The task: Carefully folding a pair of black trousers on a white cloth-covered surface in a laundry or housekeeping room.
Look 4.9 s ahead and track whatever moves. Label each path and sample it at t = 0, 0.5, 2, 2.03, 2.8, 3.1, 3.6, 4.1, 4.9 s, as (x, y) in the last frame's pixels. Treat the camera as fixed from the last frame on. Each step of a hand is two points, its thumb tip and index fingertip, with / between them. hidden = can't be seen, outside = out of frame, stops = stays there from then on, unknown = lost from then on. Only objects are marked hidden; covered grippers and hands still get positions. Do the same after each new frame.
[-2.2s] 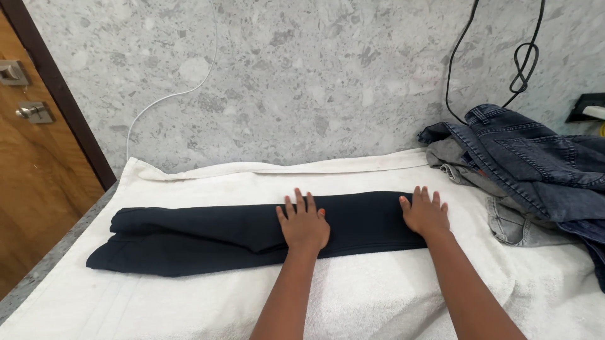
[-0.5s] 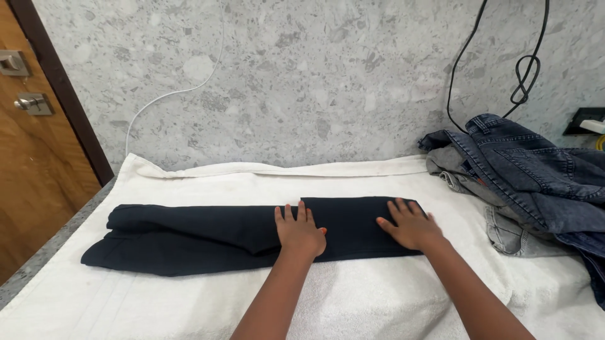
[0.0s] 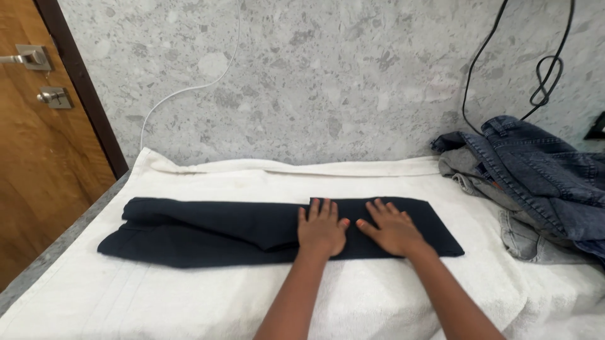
left hand: (346, 218)/(333, 202) (352, 209)/(338, 191) (345, 218)/(334, 203) (342, 218)/(331, 202) (353, 219)/(336, 202) (361, 223)/(348, 203) (338, 213)/(326, 197) (355, 225)/(343, 207) (349, 230)/(341, 210)
right hand: (359, 225)/(369, 202) (354, 215)/(358, 195) (389, 215)/(397, 199) (396, 215)/(404, 200) (442, 205)/(444, 206) (386, 201)/(389, 200) (376, 210)/(391, 195) (362, 223)/(371, 204) (353, 229)/(360, 208)

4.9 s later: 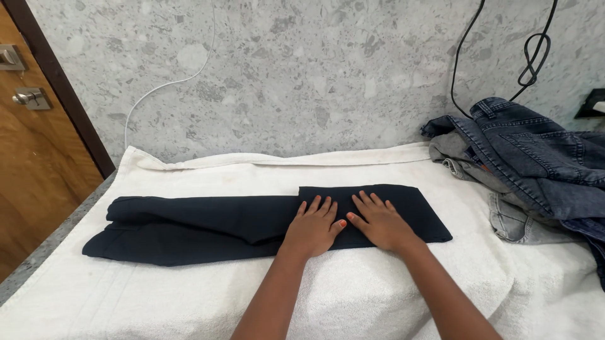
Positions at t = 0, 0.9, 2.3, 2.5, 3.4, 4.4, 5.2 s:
left hand: (343, 217)/(334, 198) (340, 224)/(324, 203) (369, 250)/(346, 224) (364, 253)/(341, 226) (354, 205)/(339, 192) (342, 218)/(337, 194) (327, 217)/(316, 201)
right hand: (347, 216)/(353, 196) (368, 220)/(381, 199) (359, 242)/(361, 223) (377, 241)/(380, 220) (355, 207)/(356, 190) (355, 223)/(355, 204) (371, 205)/(390, 190)

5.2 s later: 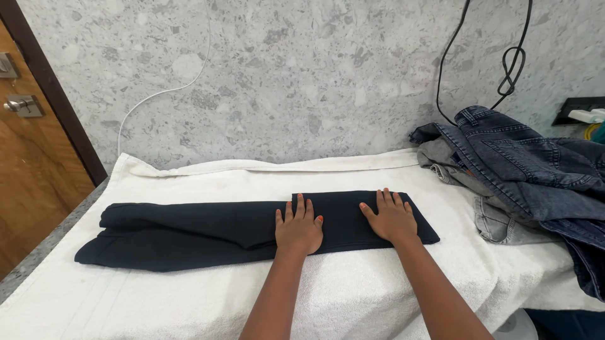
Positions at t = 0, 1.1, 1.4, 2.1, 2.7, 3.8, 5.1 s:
black trousers: (261, 229) (262, 223) (264, 224) (264, 226) (261, 227) (237, 228) (164, 230)
left hand: (319, 216)/(308, 200) (313, 233)/(307, 223) (315, 225)/(312, 221) (320, 240)/(325, 242) (322, 228)/(318, 223) (232, 211)/(228, 210) (100, 214)/(103, 206)
right hand: (362, 205)/(380, 190) (401, 210)/(423, 217) (401, 209)/(423, 212) (399, 208)/(422, 208) (401, 207)/(418, 208) (370, 114)/(359, 107) (155, 183)/(158, 174)

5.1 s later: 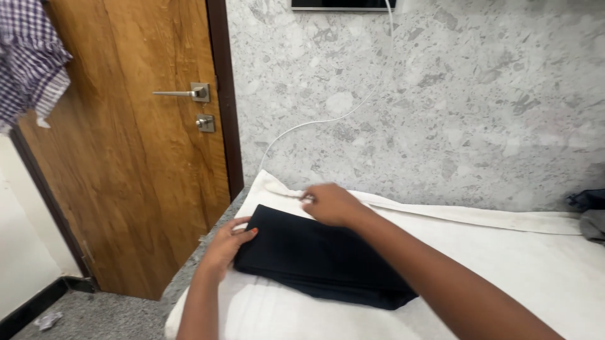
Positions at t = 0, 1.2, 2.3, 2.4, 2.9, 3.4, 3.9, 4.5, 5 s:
left hand: (257, 227)/(253, 219) (245, 230)/(239, 230) (353, 296)/(352, 278) (355, 298)/(354, 282) (363, 309)/(356, 298) (345, 297)/(348, 291) (356, 297)/(360, 288) (365, 305)/(361, 294) (271, 240)/(245, 244)
right hand: (305, 207)/(304, 199) (394, 297)/(396, 261) (358, 227)/(355, 221) (351, 230)/(351, 225) (350, 224)/(358, 232) (355, 224)/(364, 236) (363, 224)/(369, 237) (361, 227)/(368, 240) (347, 252)/(347, 243)

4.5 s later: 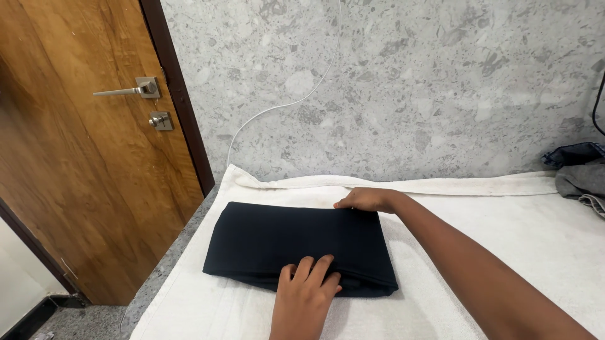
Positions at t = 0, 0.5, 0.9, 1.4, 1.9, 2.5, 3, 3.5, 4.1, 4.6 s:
black trousers: (301, 246) (302, 249) (323, 239) (399, 254) (370, 258) (367, 254) (368, 255) (359, 253) (367, 257) (367, 257)
left hand: (339, 287)/(334, 277) (238, 232)/(213, 240) (301, 134)/(297, 144) (537, 191)/(536, 184) (434, 238)/(403, 244) (409, 243)/(389, 212) (406, 234)/(404, 219) (388, 237)/(392, 225) (408, 242)/(392, 218) (451, 248)/(430, 226)
right hand: (335, 206)/(345, 218) (313, 236)/(315, 226) (345, 142)/(331, 145) (583, 185)/(561, 181) (566, 256)/(557, 246) (568, 245)/(560, 250) (550, 220)/(527, 219) (521, 220)/(519, 225) (520, 244)/(541, 223) (486, 245)/(499, 222)

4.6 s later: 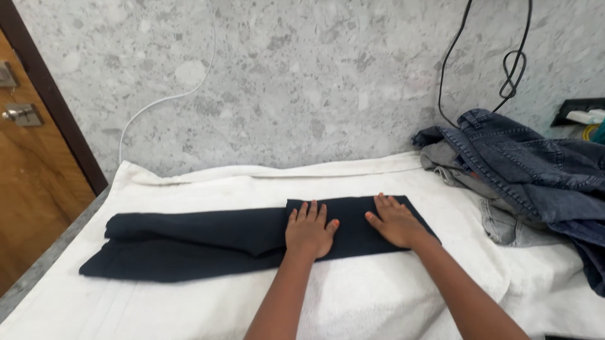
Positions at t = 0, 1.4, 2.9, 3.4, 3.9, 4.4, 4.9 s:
black trousers: (265, 237) (254, 237) (235, 240) (152, 248) (148, 252) (158, 244) (158, 244)
left hand: (338, 221)/(324, 205) (291, 223)/(279, 213) (184, 189)/(204, 194) (62, 199)/(126, 213) (100, 215)/(103, 209) (160, 214)/(152, 206) (125, 203)/(117, 196)
right hand: (367, 215)/(378, 195) (401, 206)/(412, 220) (278, 95)/(280, 85) (106, 192)/(117, 186) (94, 190)/(104, 184) (177, 238)/(187, 213) (227, 223)/(237, 203)

